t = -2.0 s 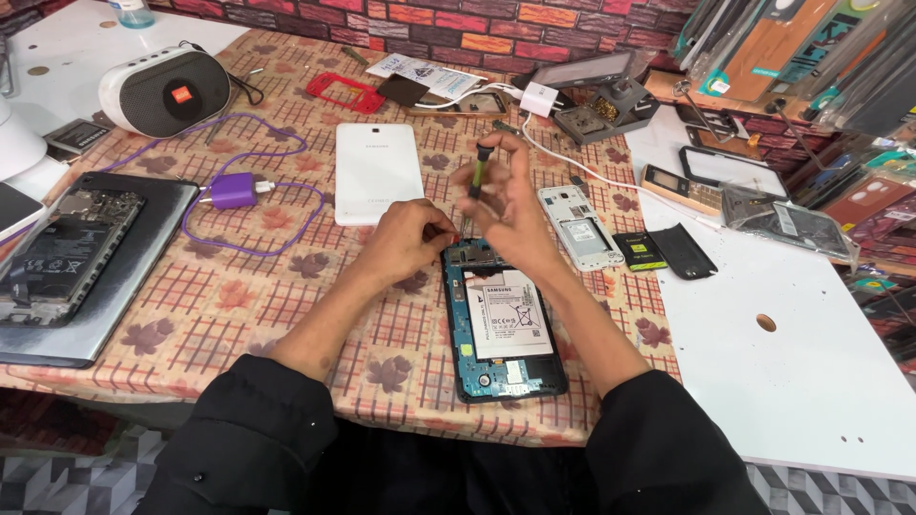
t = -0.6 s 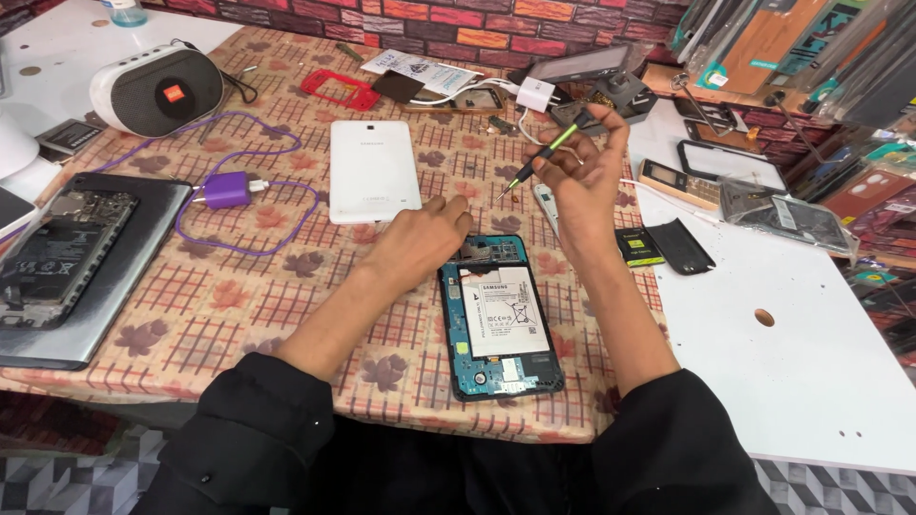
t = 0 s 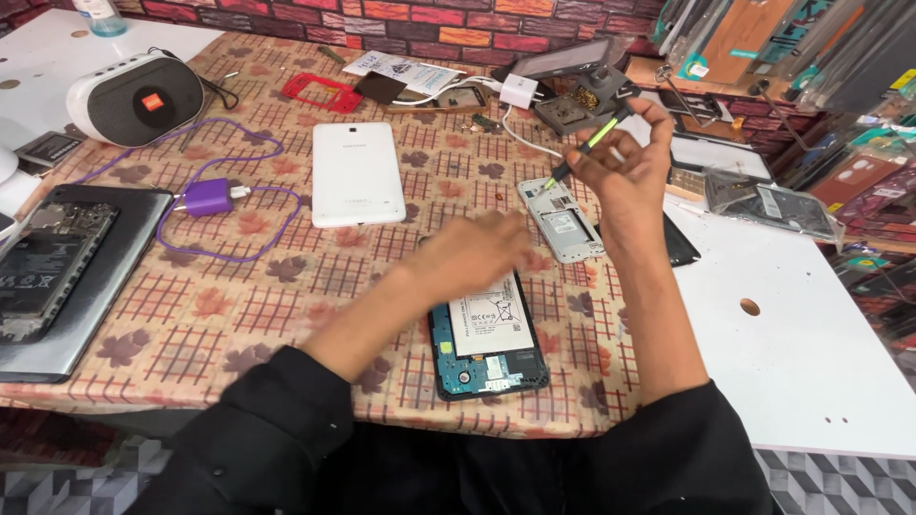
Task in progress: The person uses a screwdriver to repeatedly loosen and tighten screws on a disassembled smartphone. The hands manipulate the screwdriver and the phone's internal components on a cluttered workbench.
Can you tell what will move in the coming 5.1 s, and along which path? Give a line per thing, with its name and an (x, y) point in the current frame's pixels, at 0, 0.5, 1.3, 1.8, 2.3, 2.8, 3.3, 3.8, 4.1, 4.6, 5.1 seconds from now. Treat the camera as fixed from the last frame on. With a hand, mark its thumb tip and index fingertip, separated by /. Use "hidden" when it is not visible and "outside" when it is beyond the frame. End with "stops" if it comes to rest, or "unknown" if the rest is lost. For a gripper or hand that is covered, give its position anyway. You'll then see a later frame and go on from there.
black and green precision screwdriver: (584, 147) (599, 237) (591, 240) (532, 294) (533, 305) (535, 310) (552, 339) (546, 325) (554, 321) (569, 327) (564, 327)
left hand: (518, 260)/(511, 244) (507, 269)/(514, 259) (468, 372)/(507, 244) (458, 400)/(515, 344) (458, 404)/(508, 365) (461, 405)/(509, 363) (467, 406)/(512, 367) (466, 402)/(509, 364) (468, 405)/(514, 365) (470, 411)/(513, 374) (471, 407)/(511, 374)
right hand: (568, 151)/(629, 92) (586, 247)/(636, 194) (575, 250)/(614, 200) (523, 309)/(555, 240) (524, 324)/(552, 252) (524, 332)/(561, 258) (539, 369)/(584, 309) (531, 351)/(575, 289) (541, 343)/(590, 283) (555, 350)/(608, 286) (549, 351)/(595, 284)

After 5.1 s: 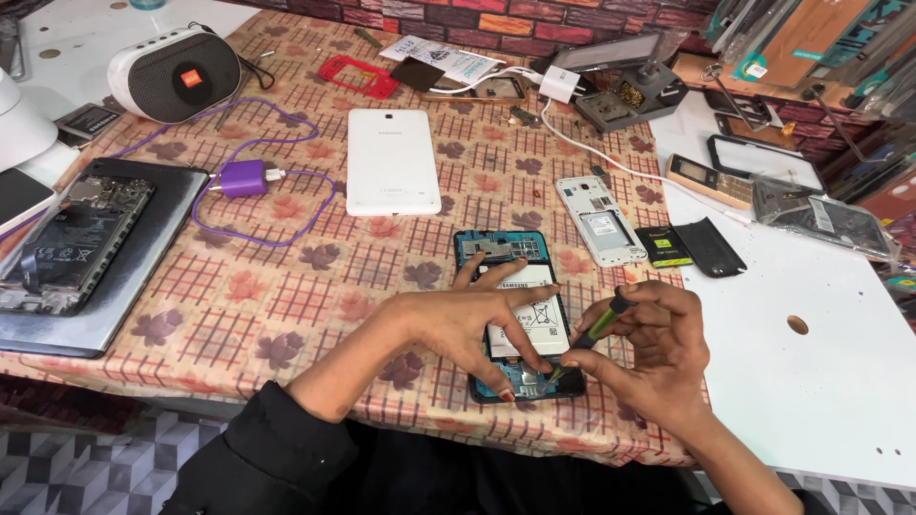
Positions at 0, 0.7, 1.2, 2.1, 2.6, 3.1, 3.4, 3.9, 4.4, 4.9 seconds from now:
black and green precision screwdriver: (594, 332) (602, 329) (602, 329) (600, 332) (603, 340) (598, 343) (596, 346) (590, 363) (559, 371) (588, 369)
left hand: (491, 405)/(532, 375) (522, 403)/(529, 383) (521, 401)/(532, 383) (517, 402)/(530, 384) (506, 417)/(544, 383) stops
right hand: (576, 355)/(630, 290) (583, 345)/(649, 289) (583, 346)/(649, 290) (583, 348)/(647, 291) (586, 362)/(648, 300) (582, 366)/(642, 307) (579, 366)/(640, 309) (563, 367)/(636, 328) (567, 404)/(586, 363) (556, 392)/(634, 340)

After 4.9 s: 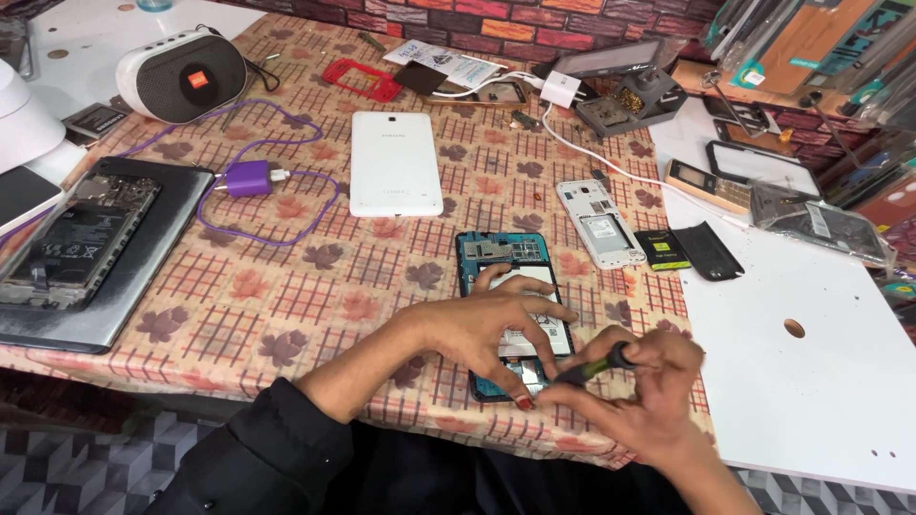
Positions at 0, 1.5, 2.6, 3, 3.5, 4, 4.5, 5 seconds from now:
black and green precision screwdriver: (587, 370) (585, 376) (605, 260) (582, 275) (586, 275) (584, 288) (565, 284) (539, 215)
left hand: (507, 414)/(538, 375) (509, 411)/(539, 377) (459, 249)/(467, 238) (448, 244)/(464, 229) (447, 239)/(461, 232) (452, 247)/(461, 238) (457, 242)/(463, 238) (511, 228)/(518, 228)
right hand: (555, 394)/(633, 342) (574, 402)/(608, 359) (583, 274)/(594, 240) (575, 285)/(572, 273) (578, 284)/(571, 273) (572, 294)/(572, 281) (575, 307)/(568, 280) (527, 230)/(524, 231)

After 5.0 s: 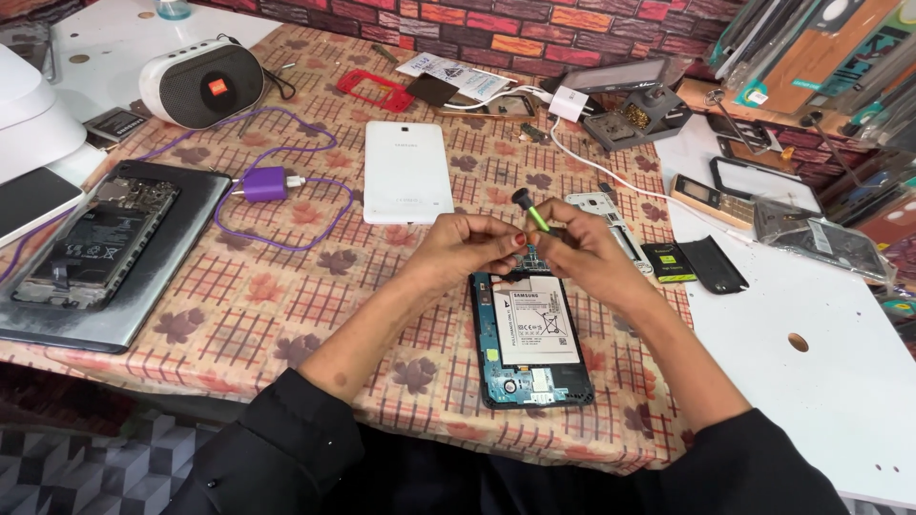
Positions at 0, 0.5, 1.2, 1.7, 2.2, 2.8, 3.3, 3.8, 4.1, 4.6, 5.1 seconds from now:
black and green precision screwdriver: (545, 226) (548, 237) (548, 238) (546, 239) (548, 237) (576, 193) (570, 195) (569, 195) (566, 197) (561, 192) (544, 194)
left hand: (518, 238)/(524, 238) (521, 241)/(523, 244) (508, 272)/(512, 265) (509, 271)/(512, 267) (506, 269)/(511, 265) stops
right hand: (533, 240)/(531, 242) (534, 247)/(534, 234) (546, 252)/(541, 234) (545, 253)/(537, 233) (543, 247)/(538, 235) (555, 203)/(604, 143) (551, 208)/(596, 149) (551, 206)/(594, 151) (547, 209)/(590, 153) (556, 205)/(586, 154) (543, 215)/(560, 171)

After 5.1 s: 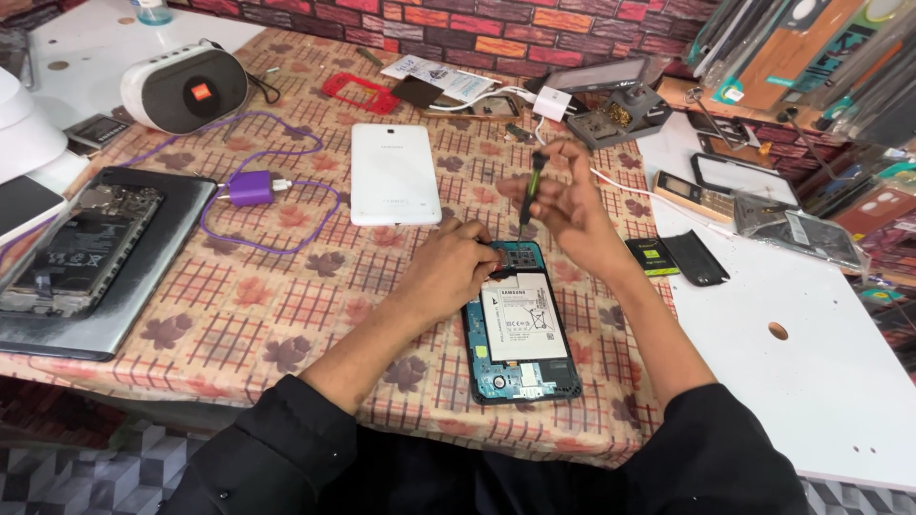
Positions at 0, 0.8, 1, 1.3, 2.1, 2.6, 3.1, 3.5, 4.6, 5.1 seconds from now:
black and green precision screwdriver: (531, 193) (550, 194) (546, 189) (551, 193) (544, 193) (541, 193) (541, 191) (544, 194) (586, 352) (582, 355)
left hand: (490, 268)/(495, 264) (491, 265)/(492, 265) (493, 241)/(494, 242) (500, 221)/(509, 213) (508, 242)/(514, 234) (502, 237)/(513, 235) (501, 237)/(508, 224) (502, 242)/(509, 228) (533, 350)/(537, 283) (520, 400)/(547, 319)
right hand: (530, 214)/(546, 169) (525, 199)/(575, 153) (529, 199)/(558, 145) (541, 195)/(571, 148) (538, 204)/(565, 146) (537, 208)/(558, 153) (532, 208)/(553, 154) (530, 206)/(564, 155) (556, 378)/(623, 313) (551, 383)/(618, 321)

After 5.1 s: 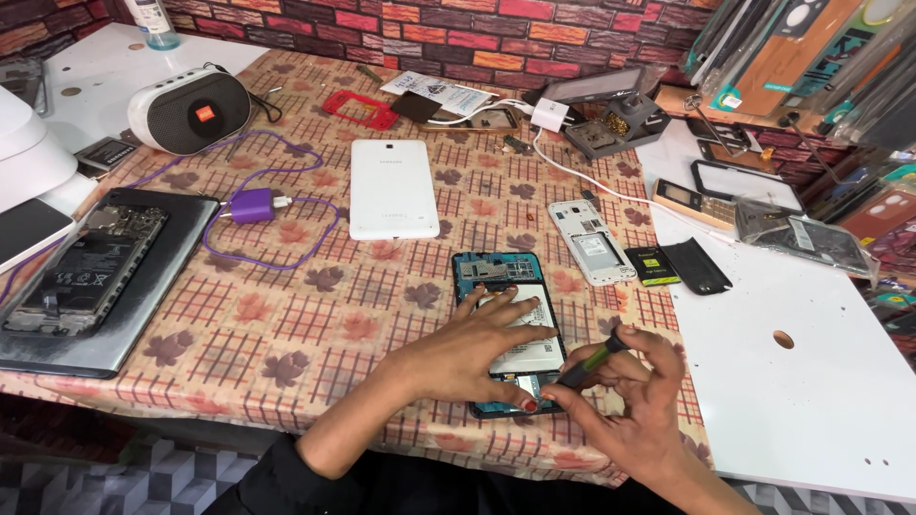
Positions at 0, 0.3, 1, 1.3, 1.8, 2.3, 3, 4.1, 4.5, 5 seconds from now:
black and green precision screwdriver: (585, 366) (570, 372) (571, 360) (572, 360) (571, 353) (573, 353) (631, 302) (622, 298) (644, 289) (648, 257)
left hand: (524, 412)/(551, 330) (519, 395)/(548, 336) (516, 407)/(534, 381) (521, 409)/(532, 388) (514, 405)/(529, 380) (518, 407)/(531, 394) (517, 412)/(547, 386) (522, 400)/(552, 371) (570, 350)/(580, 315) (526, 273)/(529, 268)
right hand: (555, 394)/(620, 331) (556, 401)/(590, 341) (573, 375)/(597, 329) (576, 399)/(602, 333) (562, 381)/(590, 317) (577, 363)/(597, 310) (646, 309)/(685, 247) (640, 305)/(676, 255) (660, 299)/(702, 264) (647, 268)/(703, 223)

